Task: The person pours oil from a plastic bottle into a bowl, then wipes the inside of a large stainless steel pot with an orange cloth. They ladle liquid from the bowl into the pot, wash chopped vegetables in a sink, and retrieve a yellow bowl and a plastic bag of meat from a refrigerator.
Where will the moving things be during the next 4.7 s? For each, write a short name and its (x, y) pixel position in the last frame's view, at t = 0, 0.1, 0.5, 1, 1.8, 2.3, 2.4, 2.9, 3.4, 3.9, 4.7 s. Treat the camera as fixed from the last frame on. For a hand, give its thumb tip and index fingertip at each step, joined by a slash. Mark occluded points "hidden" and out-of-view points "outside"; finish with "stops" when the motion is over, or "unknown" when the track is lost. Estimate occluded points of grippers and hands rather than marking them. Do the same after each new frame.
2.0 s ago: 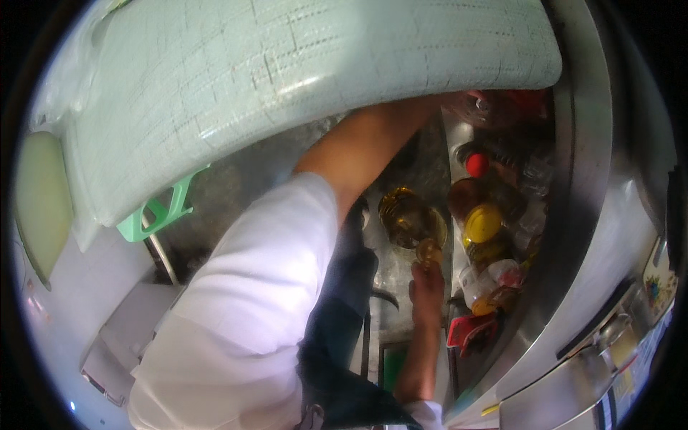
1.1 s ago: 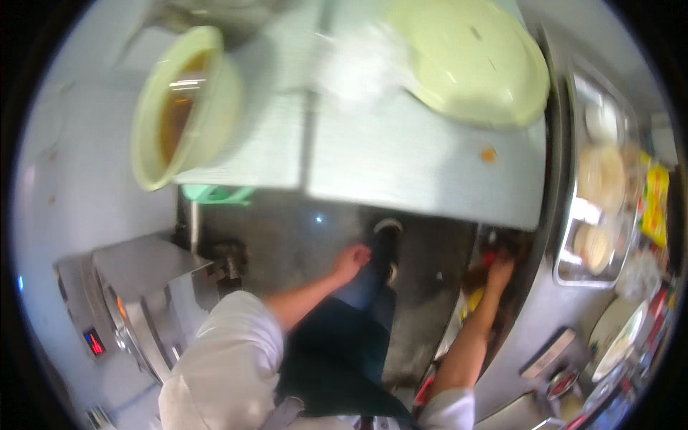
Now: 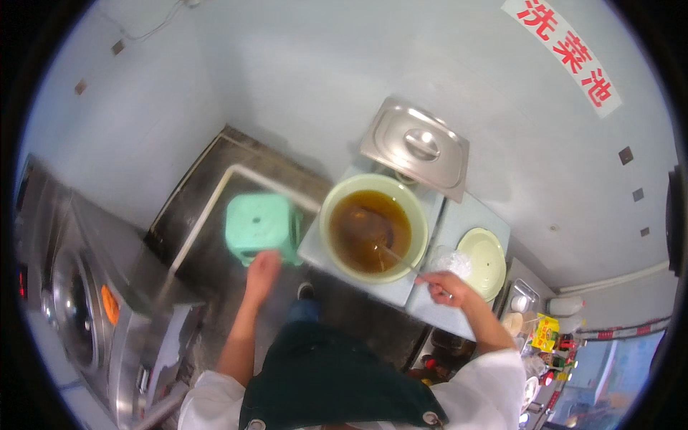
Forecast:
long steel soup ladle: (396, 256) (392, 258) (393, 257) (400, 252) (443, 161) (427, 165) (429, 164) (459, 178) (425, 251) (416, 246) (446, 156)
rectangular steel lid: (418, 146) (418, 146) (425, 148) (351, 82) (248, 158) (260, 159) (263, 158) (288, 154) (287, 151) (284, 150) (270, 155)
left hand: (273, 257)/(277, 256) (306, 206)/(311, 202) (375, 139)/(378, 147) (260, 124)/(268, 122) (192, 224)/(199, 219) (199, 224)/(205, 220) (201, 221)/(209, 217) (221, 207)/(228, 206) (220, 200)/(227, 199) (212, 199)/(218, 195) (209, 215)/(214, 212)
right hand: (424, 278)/(418, 283) (419, 300)/(416, 302) (414, 325)/(419, 314) (428, 321)/(429, 308) (475, 193)/(475, 190) (468, 192)/(460, 195) (474, 197)/(464, 198) (511, 225)/(498, 226) (479, 309)/(468, 305) (456, 319)/(457, 303) (475, 185)/(477, 185)

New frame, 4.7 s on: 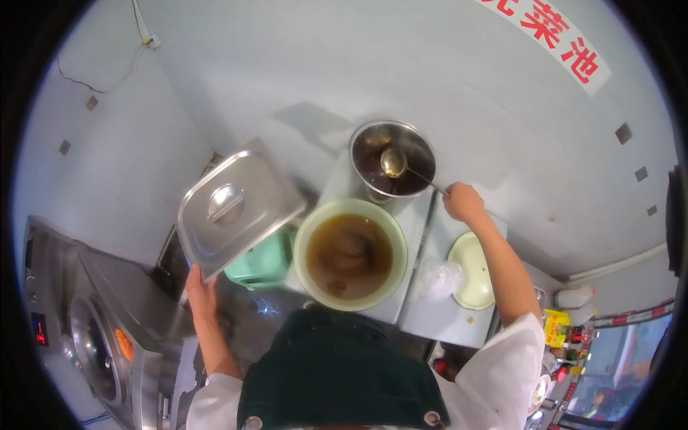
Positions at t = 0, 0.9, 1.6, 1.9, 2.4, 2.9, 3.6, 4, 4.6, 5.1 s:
long steel soup ladle: (414, 173) (410, 188) (333, 293) (330, 286) (345, 277) (340, 276) (344, 263) (314, 292) hidden hidden
rectangular steel lid: (235, 207) (240, 196) (247, 184) (281, 165) (365, 167) (365, 159) stops
orange cloth: (124, 344) (124, 344) (124, 344) (124, 344) (124, 344) (124, 344) (124, 344) (124, 344) (124, 344) (130, 328)
left hand: (195, 266)/(201, 262) (197, 253)/(202, 249) (196, 228)/(202, 224) (217, 202)/(226, 199) (306, 175)/(314, 177) (273, 187)/(285, 187) (278, 308)/(287, 314) (238, 377)/(242, 373) unknown
right hand: (448, 199)/(451, 197) (477, 230)/(466, 231) (400, 348)/(402, 333) (402, 345)/(395, 326) (395, 331)/(392, 315) (403, 324)/(394, 324) (428, 299)/(422, 285) (381, 285)/(363, 270) (156, 355)/(147, 354) (140, 330)/(124, 317)

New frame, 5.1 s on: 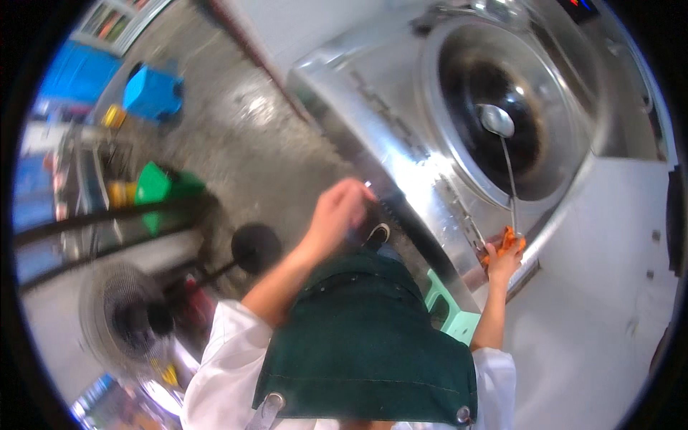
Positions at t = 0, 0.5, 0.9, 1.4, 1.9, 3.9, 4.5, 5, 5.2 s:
orange cloth: (505, 245) (514, 253) (512, 244) (507, 258) (503, 252) (443, 105) (558, 108) (443, 112) (534, 106)
large steel wok ladle: (507, 161) (507, 161) (507, 161) (507, 161) (507, 161) (443, 34) (449, 29) (446, 23) (443, 23)
left hand: (359, 208)/(367, 213) (380, 224)/(380, 221) (440, 226)/(429, 234) (499, 235)/(497, 239) (493, 228)/(494, 238) (408, 110)/(412, 100) (420, 98)/(421, 88) (422, 90)/(420, 80) (419, 93)/(417, 82)
right hand: (492, 246)/(520, 235) (527, 265)/(521, 252) (523, 244)/(520, 242) (515, 245)/(498, 240) (509, 239)/(497, 238) (431, 120)/(425, 104) (537, 100)/(550, 91) (445, 137)/(439, 116) (520, 120)/(522, 108)

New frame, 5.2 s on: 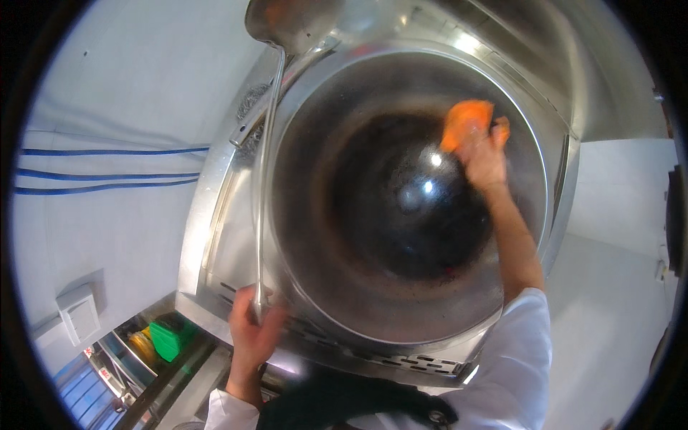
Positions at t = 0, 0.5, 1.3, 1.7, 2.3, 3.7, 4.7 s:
orange cloth: (472, 126) (290, 235) (361, 148) (308, 132) (445, 141) (432, 300) (374, 278)
large steel wok ladle: (264, 142) (272, 130) (284, 112) (284, 96) (276, 104) stops
left hand: (278, 308)/(270, 293) (280, 299)/(271, 285) (265, 268)/(256, 249) (245, 196)/(236, 179) (228, 289)/(219, 277) (272, 319)/(269, 317) (272, 331)/(273, 328)
right hand: (459, 155)/(455, 134) (302, 257)/(279, 238) (364, 179)/(348, 159) (296, 178)/(300, 141) (415, 163)/(425, 144) (414, 312)/(409, 286) (386, 300)/(371, 275)

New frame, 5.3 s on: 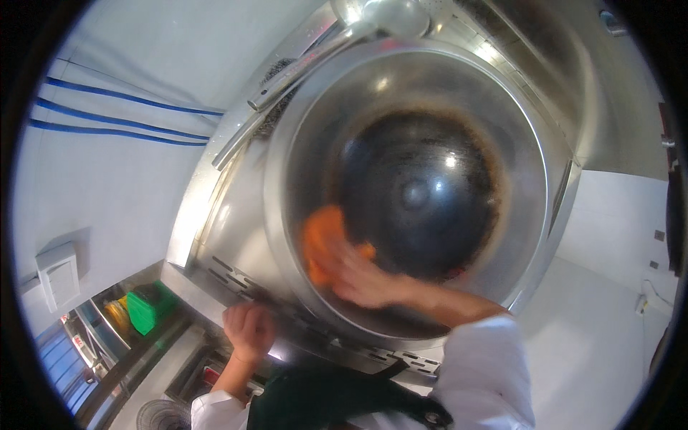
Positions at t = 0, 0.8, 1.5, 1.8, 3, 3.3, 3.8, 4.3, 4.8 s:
orange cloth: (328, 243) (351, 301) (433, 370) (444, 360) (439, 365) (448, 425) (434, 428) (437, 403) (452, 380)
left hand: (261, 315)/(263, 311) (260, 308)/(261, 305) (430, 348)/(444, 334) (475, 361)/(475, 353) (471, 353)/(467, 354) (461, 419)/(484, 423) (445, 423)/(470, 423) (452, 394)/(464, 369) (431, 380)/(456, 371)
right hand: (340, 281)/(327, 248) (358, 329)/(343, 297) (455, 355)/(449, 348) (489, 344)/(467, 327) (436, 398)/(494, 356) outside/(510, 395) outside/(511, 407) (458, 420)/(474, 387) (472, 378)/(479, 372)

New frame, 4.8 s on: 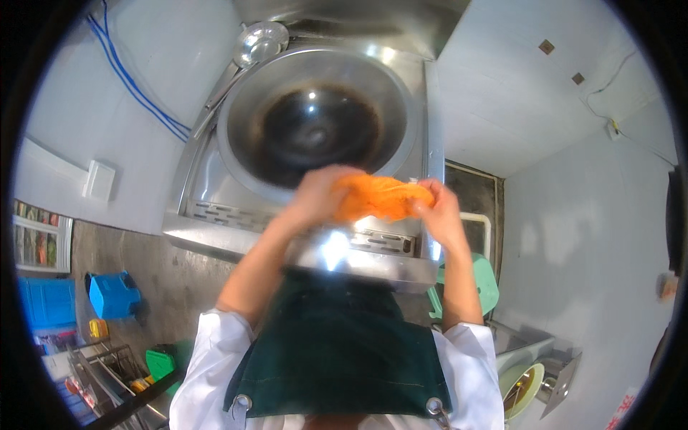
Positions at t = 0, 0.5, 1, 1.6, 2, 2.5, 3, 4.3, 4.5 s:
large pale green bowl of oil: (520, 390) (520, 390) (520, 390) (520, 390) (520, 390) (520, 390) (520, 390) (545, 401) (545, 397)
orange cloth: (381, 198) (335, 187) (264, 181) (274, 118) (267, 109) (390, 172) (389, 220) (436, 252) (436, 252)
left hand: (344, 187)/(360, 170) (301, 226)/(312, 206) (235, 191)/(223, 175) (237, 188)/(225, 172) (228, 178)/(223, 172) (233, 178)/(228, 165) (233, 175)/(227, 163) (503, 373)/(500, 365) (508, 364)/(506, 357)
right hand: (411, 200)/(413, 192) (361, 184)/(355, 172) (267, 180)/(271, 170) (270, 130)/(279, 110) (269, 132)/(256, 121) (370, 175)/(374, 165) (369, 259)/(383, 231) (510, 409)/(513, 410) (508, 404)/(504, 407)

